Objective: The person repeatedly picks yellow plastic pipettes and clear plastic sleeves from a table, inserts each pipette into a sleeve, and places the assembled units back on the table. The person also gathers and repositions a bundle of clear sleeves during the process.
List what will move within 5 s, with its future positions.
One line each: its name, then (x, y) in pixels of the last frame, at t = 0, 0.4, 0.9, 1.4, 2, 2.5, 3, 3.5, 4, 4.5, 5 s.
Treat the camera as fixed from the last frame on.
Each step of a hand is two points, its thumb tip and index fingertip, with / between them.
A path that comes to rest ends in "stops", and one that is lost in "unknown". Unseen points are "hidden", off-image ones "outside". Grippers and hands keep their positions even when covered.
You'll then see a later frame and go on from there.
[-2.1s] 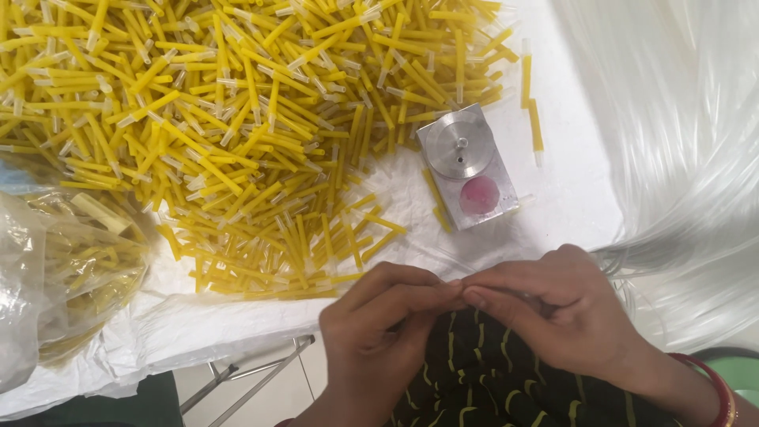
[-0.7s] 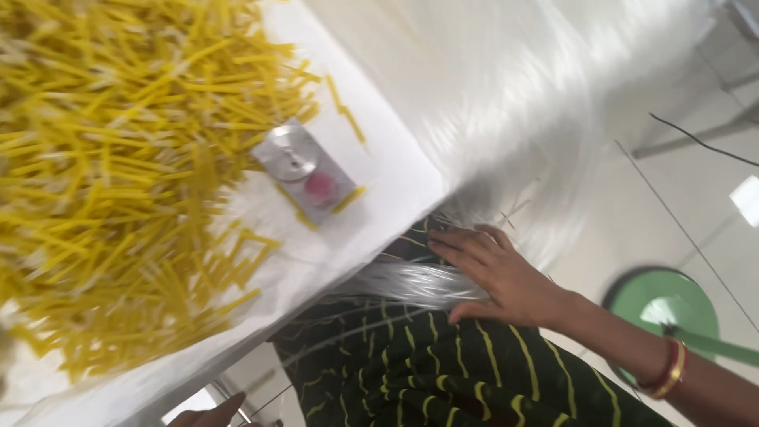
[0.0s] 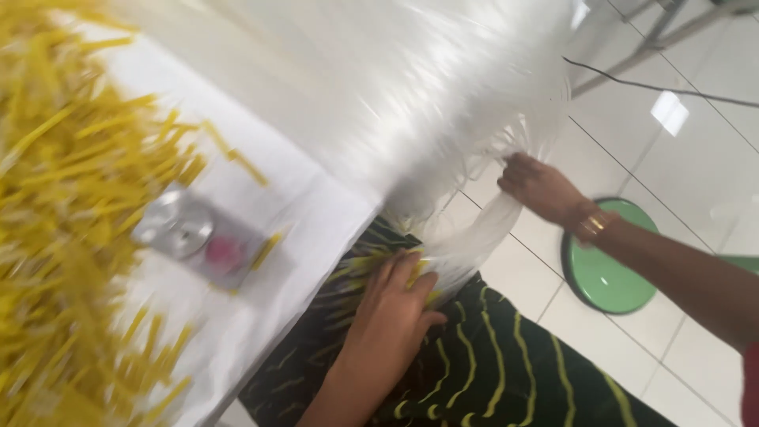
bundle of clear tubes with yellow tips: (486, 231) (492, 158) (508, 189) (507, 201) hidden hidden hidden hidden hidden hidden hidden
bundle of clear plastic tubes: hidden hidden outside outside outside outside outside hidden (413, 201) (457, 199) (510, 204)
left hand: (440, 319)/(434, 276) (383, 321)/(380, 269) (356, 28)/outside outside outside outside outside outside (514, 216)/(500, 227) (512, 220)/(492, 233) (565, 292)/(517, 261)
right hand: (520, 189)/(505, 179) (539, 91)/(535, 86) (550, 151)/(549, 148) (490, 262)/(484, 260) outside outside (520, 29)/(516, 44) outside (551, 223)/(499, 294) (637, 108)/(565, 103) (749, 217)/(727, 226)

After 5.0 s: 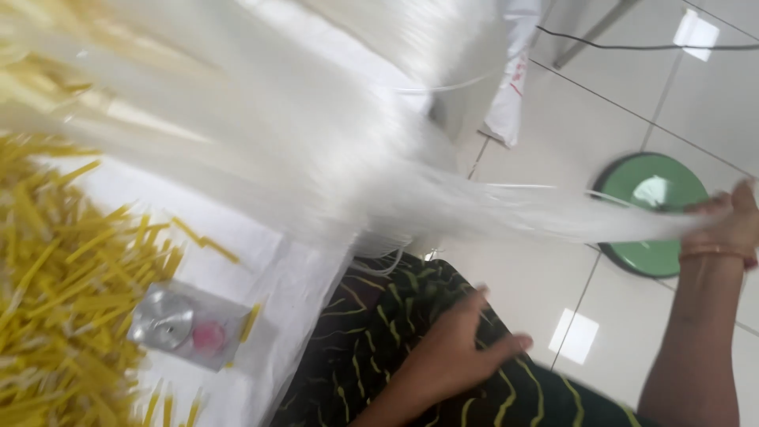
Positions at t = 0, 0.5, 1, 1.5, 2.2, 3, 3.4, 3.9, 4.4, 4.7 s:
bundle of clear plastic tubes: (498, 208) (474, 151) (259, 362) (264, 412) (261, 371) (319, 342) (295, 376) (296, 347) (308, 330) (295, 350)
left hand: (522, 332)/(483, 294) (444, 399)/(377, 261) (262, 418)/(242, 356) (264, 416)/(277, 425) (276, 415)/outside (348, 397)/(336, 380) (311, 363)/(304, 341) (309, 374)/(300, 341) (336, 357)/(320, 319) (351, 360)/(357, 341)
right hand: (748, 184)/(727, 195) (502, 184)/(510, 164) (382, 331)/(338, 319) outside/(313, 355) (293, 407)/(240, 349) outside outside (230, 407)/outside outside outside

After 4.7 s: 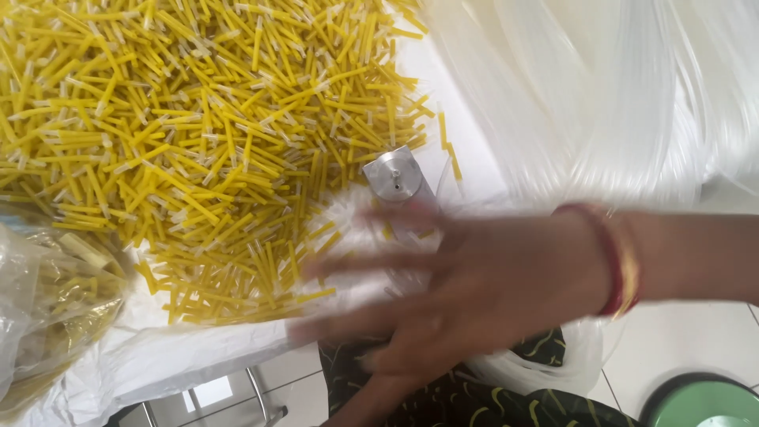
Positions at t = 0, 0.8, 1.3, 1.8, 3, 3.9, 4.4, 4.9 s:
bundle of clear plastic tubes: (409, 282) (417, 268) (420, 252) (440, 267) (459, 268) (439, 254) (414, 317) (408, 307)
left hand: (485, 327)/(493, 317) (467, 272)/(467, 293) (446, 266)/(463, 288) (474, 270)/(471, 299) (500, 280)/(514, 274) (478, 259)/(499, 273) (468, 345)/(487, 346) (455, 328)/(473, 329)
right hand: (418, 331)/(360, 393) (533, 341)/(492, 187) (497, 312)/(510, 297) (587, 417)/(575, 372) (520, 256)/(523, 245) (501, 289)/(516, 271) (530, 335)/(537, 253) (521, 266)/(527, 251)

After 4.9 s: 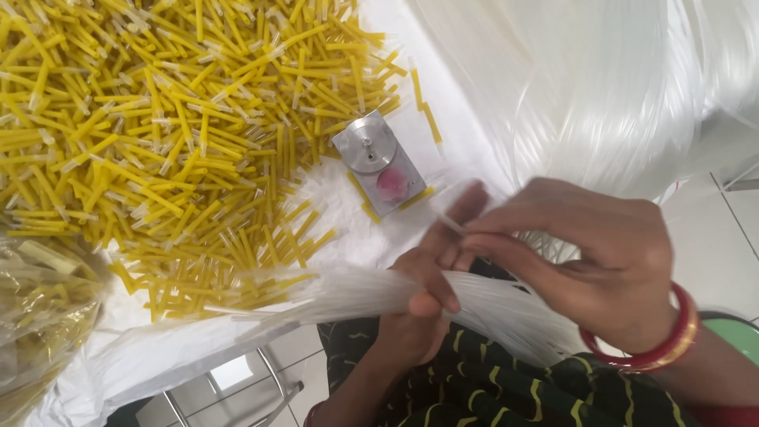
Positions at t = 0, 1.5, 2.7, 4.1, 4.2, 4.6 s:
bundle of clear plastic tubes: (374, 294) (556, 344) (448, 282) (444, 257) (480, 246) (489, 243)
left hand: (420, 310)/(445, 308) (519, 298)/(514, 288) (508, 310)/(484, 291) (476, 288)/(444, 214) (471, 308)/(430, 224) (442, 295)/(432, 275)
right hand: (483, 237)/(487, 221) outside/(143, 189) (468, 240)/(423, 242) (458, 312)/(440, 273) (467, 294)/(450, 282) (472, 282)/(457, 276)

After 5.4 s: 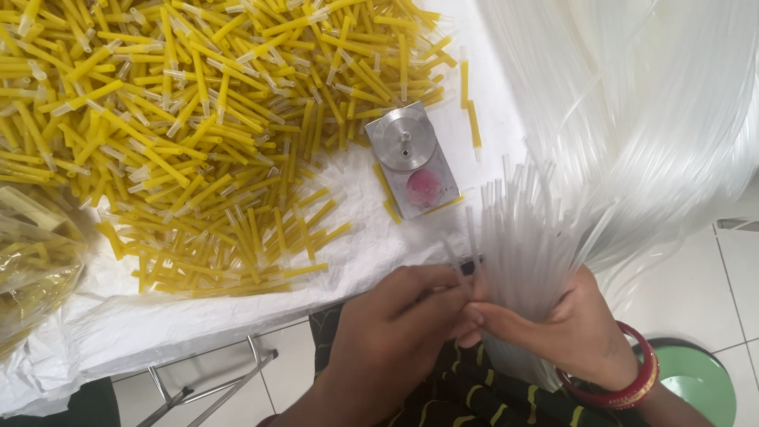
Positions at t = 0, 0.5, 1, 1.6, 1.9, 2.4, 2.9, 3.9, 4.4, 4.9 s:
bundle of clear plastic tubes: (524, 267) (483, 282) (493, 253) (550, 188) (543, 178) (559, 189) (550, 200) (523, 283) (504, 274) (505, 254)
yellow plastic pipette: hidden hidden hidden hidden hidden hidden (352, 265) (406, 256) stops
left hand: (463, 320)/(463, 288) (420, 271)/(405, 258) (417, 282)/(407, 276) (394, 124)/(388, 97) (344, 184)/(341, 169) (363, 253)/(343, 231) (380, 268)/(373, 250) (405, 266)/(394, 250) stops
right hand: (482, 312)/(474, 294) (469, 330)/(437, 290) (467, 287)/(457, 272) (493, 216)/(485, 207) (485, 214)/(478, 204) (495, 210)/(505, 194) (484, 215)/(497, 202) (468, 297)/(455, 283) (445, 274)/(445, 262) (447, 277)/(445, 266)

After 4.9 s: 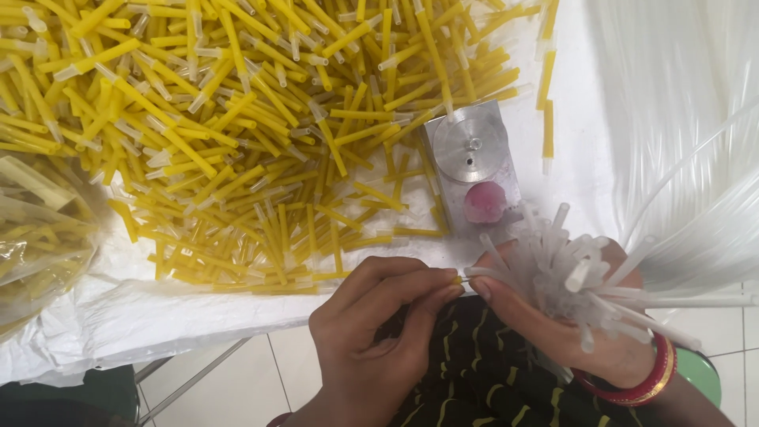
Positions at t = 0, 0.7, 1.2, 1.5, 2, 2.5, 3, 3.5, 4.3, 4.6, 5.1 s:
bundle of clear plastic tubes: (563, 279) (569, 273) (553, 272) (563, 283) (553, 289) (555, 325) (634, 244) (622, 308) (561, 277) (553, 265) (543, 315)
yellow plastic pipette: (457, 280) (474, 290) (472, 292) (473, 308) hidden hidden hidden hidden hidden hidden hidden
yellow plastic pipette: (415, 232) (415, 232) (415, 232) (415, 232) (415, 232) (415, 232) (419, 239) (463, 274) (469, 284) (472, 286) (430, 310)
left hand: (442, 289)/(440, 273) (451, 298)/(459, 282) (461, 308)/(460, 284) (451, 318)/(461, 295) (448, 329)/(468, 305) (451, 336)/(458, 316) (407, 260)/(418, 235) (453, 279)/(452, 256) (450, 292)/(463, 281) (454, 300)/(464, 282) (430, 316)/(429, 297)
right hand: (487, 291)/(485, 278) (498, 294)/(488, 294) (487, 296)/(483, 298) (501, 315)/(481, 304) (500, 323)/(481, 319) (499, 340)/(480, 322) (541, 240)/(544, 224) (526, 298)/(518, 274) (493, 288)/(487, 286) (494, 295)/(482, 290) (489, 332)/(477, 290)

